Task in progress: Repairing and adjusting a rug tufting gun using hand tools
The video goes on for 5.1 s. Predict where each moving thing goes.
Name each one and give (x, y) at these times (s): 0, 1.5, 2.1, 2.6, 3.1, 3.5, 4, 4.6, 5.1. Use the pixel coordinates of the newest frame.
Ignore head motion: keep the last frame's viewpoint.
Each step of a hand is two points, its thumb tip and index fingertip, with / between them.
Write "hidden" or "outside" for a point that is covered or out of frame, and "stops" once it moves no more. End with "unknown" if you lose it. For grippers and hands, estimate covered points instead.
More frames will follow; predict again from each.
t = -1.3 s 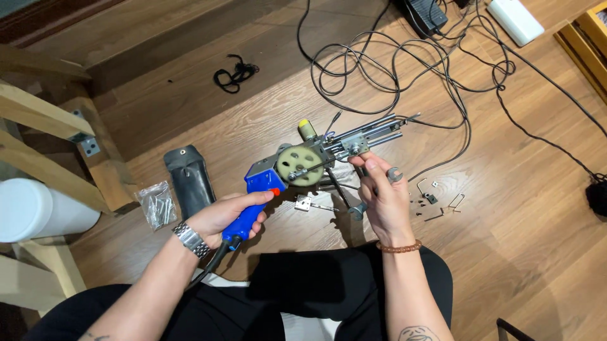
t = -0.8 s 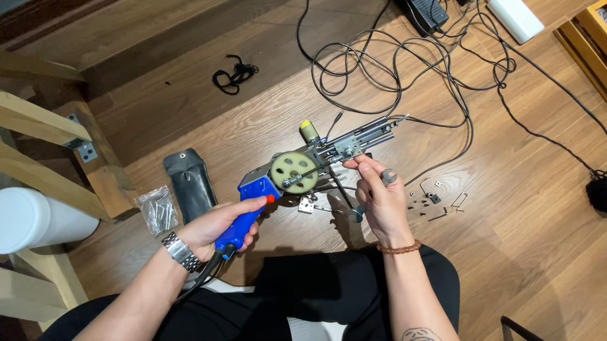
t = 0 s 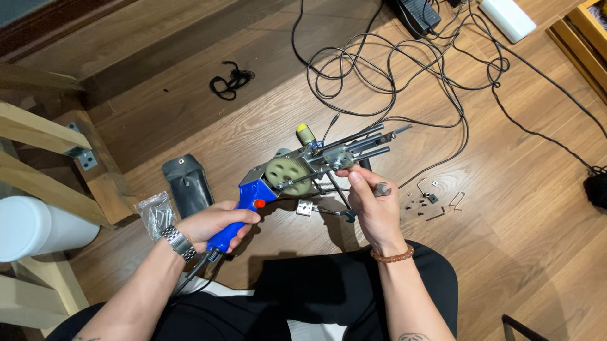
blue-handled rug tufting gun: (296, 171) (294, 161) (275, 161) (269, 165) (270, 211) (261, 219) (266, 199) (274, 177) (283, 166)
small steel wrench: (380, 189) (380, 194) (381, 194) (383, 193) (387, 196) (391, 200) (397, 204) (393, 195) (394, 185)
left hand: (262, 218)/(250, 225) (262, 218)/(254, 215) (254, 210)/(248, 204) (249, 203)/(244, 206) (248, 209)/(234, 181) (247, 191)/(236, 169) (253, 205)/(239, 181) (258, 209)/(245, 196) (271, 215)/(265, 219)
right hand: (353, 175)/(342, 169) (353, 180)/(347, 168) (349, 185)/(349, 193) (358, 195)/(358, 180) (378, 215)/(356, 170) (380, 217)/(361, 182) (380, 197)/(358, 168) (359, 186)/(358, 170) (369, 169)/(368, 179)

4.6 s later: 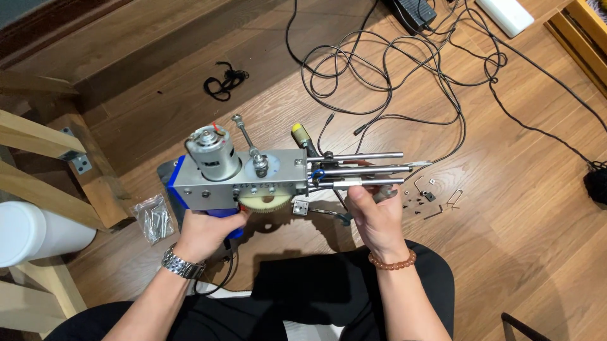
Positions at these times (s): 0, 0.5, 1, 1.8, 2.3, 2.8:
blue-handled rug tufting gun: (266, 177) (274, 166) (269, 161) (268, 162) (267, 161) (265, 156)
small steel wrench: (384, 193) (387, 184) (377, 184) stops
left hand: (250, 210)/(238, 196) (263, 215)/(257, 220) (253, 212)/(248, 214) (250, 213)/(244, 217) (251, 213)/(244, 217) (247, 208)/(240, 204)
right hand: (350, 185)/(349, 169) (361, 167)/(361, 178) (348, 177)/(347, 162) (349, 178)/(350, 163) (349, 179)/(348, 164) (347, 174)/(342, 171)

